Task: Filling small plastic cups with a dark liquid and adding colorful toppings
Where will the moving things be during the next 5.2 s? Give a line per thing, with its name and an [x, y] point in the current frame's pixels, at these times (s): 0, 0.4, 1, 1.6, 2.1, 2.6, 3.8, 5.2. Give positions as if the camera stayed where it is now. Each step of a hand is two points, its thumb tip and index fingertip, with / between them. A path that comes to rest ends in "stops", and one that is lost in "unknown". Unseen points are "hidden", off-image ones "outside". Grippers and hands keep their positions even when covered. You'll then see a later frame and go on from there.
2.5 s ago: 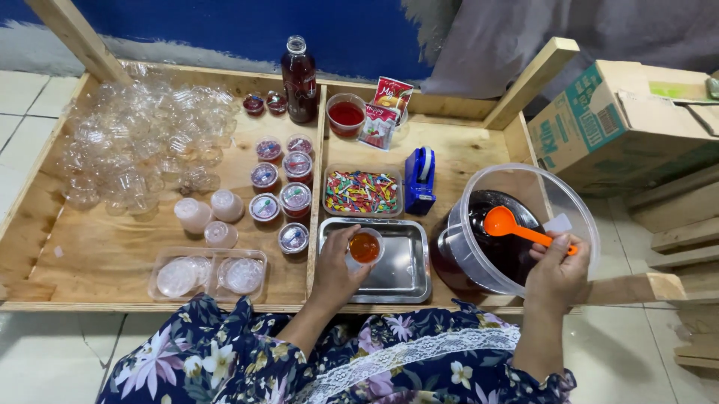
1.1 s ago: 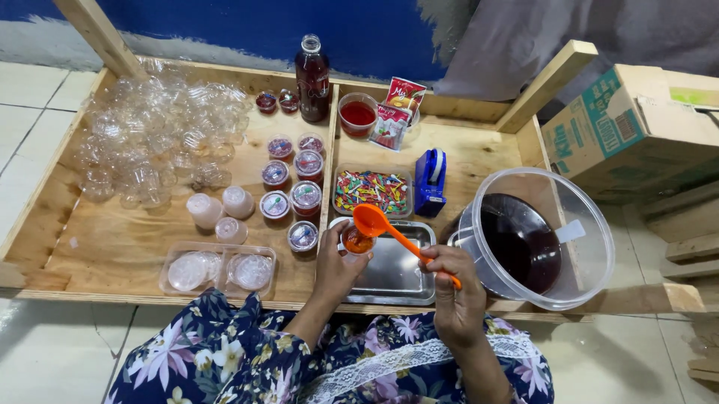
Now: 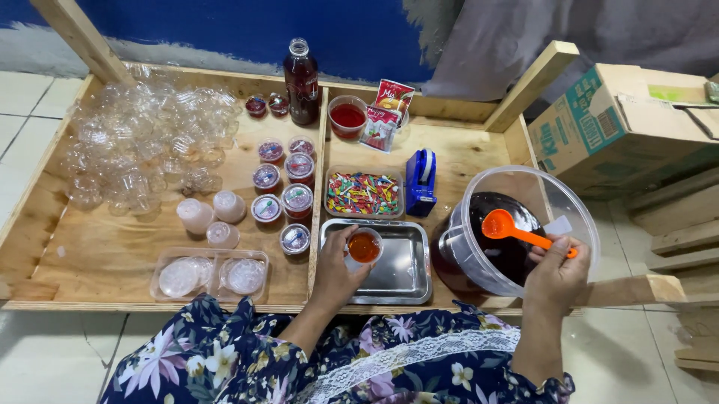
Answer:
orange plastic ladle: [521, 233] [551, 223] [414, 233] [420, 234] [409, 263] [406, 261] [415, 256] [415, 256]
small clear plastic cup of red liquid: [363, 247] [361, 245] [351, 242] [353, 239] [355, 244] [354, 250] [363, 258] [361, 262]
left hand: [373, 264]/[356, 226] [371, 262]/[352, 225] [362, 257]/[340, 223] [360, 256]/[339, 224] [360, 259]/[339, 225] [357, 265]/[341, 231] [362, 282]/[342, 242] [224, 249]/[225, 262]
right hand: [568, 237]/[556, 240] [622, 259]/[603, 255] [478, 258]/[463, 252] [442, 257]/[436, 250] [419, 215]/[423, 209] [411, 230]/[418, 205] [380, 253]/[371, 239] [244, 272]/[244, 263]

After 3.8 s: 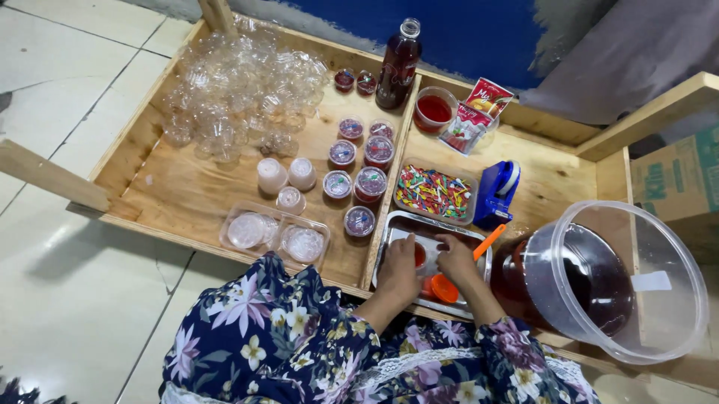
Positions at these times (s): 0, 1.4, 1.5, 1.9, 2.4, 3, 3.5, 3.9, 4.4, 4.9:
clear round plastic lid: hidden hidden hidden [305, 241] [361, 227] [415, 256] [414, 257] [420, 243] [431, 241] [430, 240]
left hand: [423, 280]/[410, 235] [293, 213]/[289, 226] [292, 216]/[288, 227] [289, 219]/[284, 224] [333, 197]/[331, 197] [405, 256]/[396, 247] [408, 262]/[402, 255] [419, 251]/[410, 236] [438, 248]/[427, 235] [432, 244]/[416, 230]
right hand: [443, 255]/[434, 239] [307, 240]/[308, 231] [308, 241]/[307, 234] [305, 246]/[308, 234] [378, 233]/[382, 228] [432, 256]/[430, 254] [418, 260]/[420, 257] [429, 250]/[429, 243] [436, 240]/[434, 232] [432, 236]/[431, 229]

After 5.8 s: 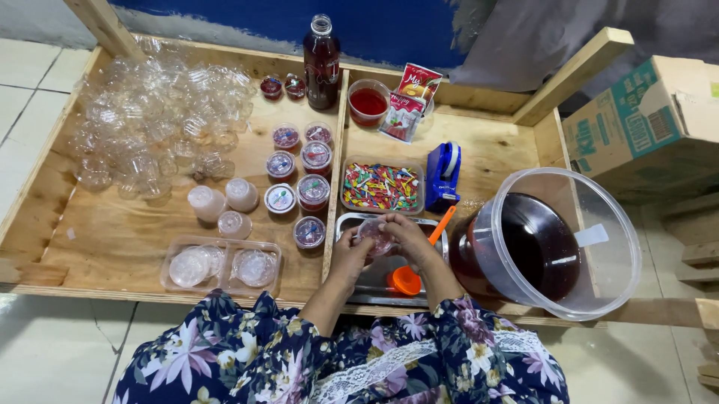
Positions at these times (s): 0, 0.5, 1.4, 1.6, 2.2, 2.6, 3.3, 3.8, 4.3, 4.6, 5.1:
left hand: [379, 240]/[371, 229] [372, 241]/[365, 228] [381, 244]/[370, 233] [379, 244]/[364, 231] [379, 238]/[360, 232] [379, 245]/[368, 236] [376, 237]/[358, 234] [379, 242]/[363, 234] [375, 242]/[370, 235] [372, 248]/[358, 236] [371, 253]/[356, 234]
right hand: [379, 227]/[377, 219] [377, 228]/[375, 219] [379, 232]/[374, 221] [379, 234]/[374, 221] [379, 232]/[379, 220] [380, 231]/[375, 219] [376, 230]/[376, 217] [375, 232]/[374, 218] [373, 237]/[369, 227] [376, 238]/[373, 228] [371, 245]/[374, 238]

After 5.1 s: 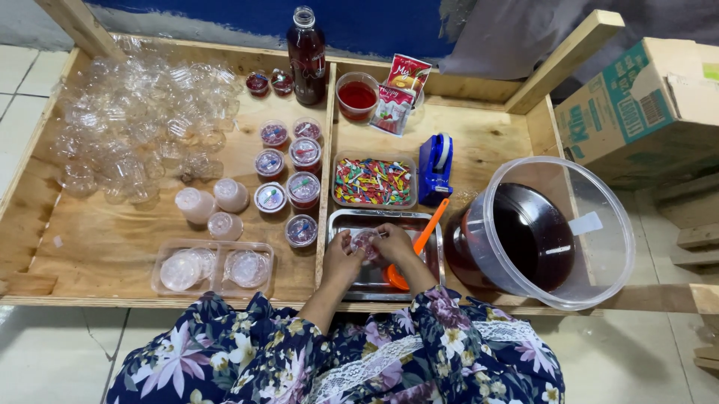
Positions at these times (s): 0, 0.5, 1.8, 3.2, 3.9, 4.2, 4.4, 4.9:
left hand: [365, 251]/[349, 232] [364, 256]/[360, 234] [366, 191]/[366, 177] [357, 246]/[357, 241] [356, 244]/[356, 239] [368, 231]/[369, 226] [396, 212]/[397, 205] [428, 189]/[427, 190]
right hand: [364, 243]/[367, 236] [367, 238]/[373, 232] [379, 182]/[379, 179] [368, 234]/[369, 232] [375, 229]/[373, 227] [413, 199]/[412, 198] [435, 184]/[439, 176] [434, 183]/[436, 186]

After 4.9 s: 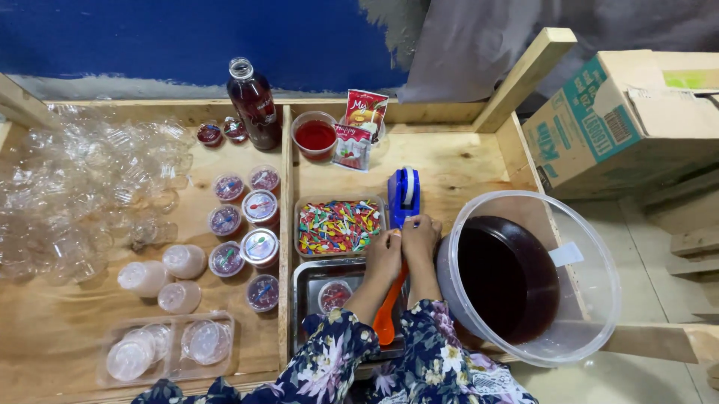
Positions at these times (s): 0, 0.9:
right hand: [409, 220]/[411, 222] [413, 234]/[417, 235]

